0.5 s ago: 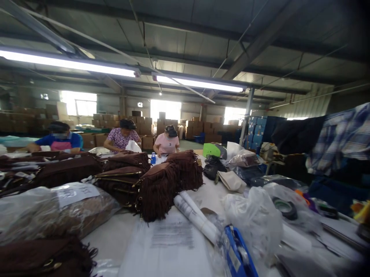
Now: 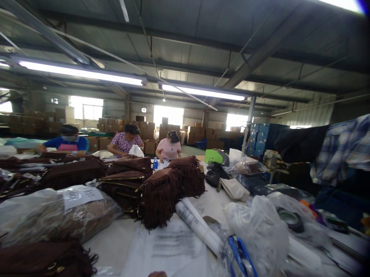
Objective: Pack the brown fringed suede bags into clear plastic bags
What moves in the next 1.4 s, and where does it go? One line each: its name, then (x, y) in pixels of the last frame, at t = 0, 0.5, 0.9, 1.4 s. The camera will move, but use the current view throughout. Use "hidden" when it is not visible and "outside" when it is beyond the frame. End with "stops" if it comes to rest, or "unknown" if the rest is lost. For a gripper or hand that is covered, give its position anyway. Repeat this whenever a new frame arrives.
clear plastic bag with printed text: (166, 252) (169, 260) (174, 276) (180, 267)

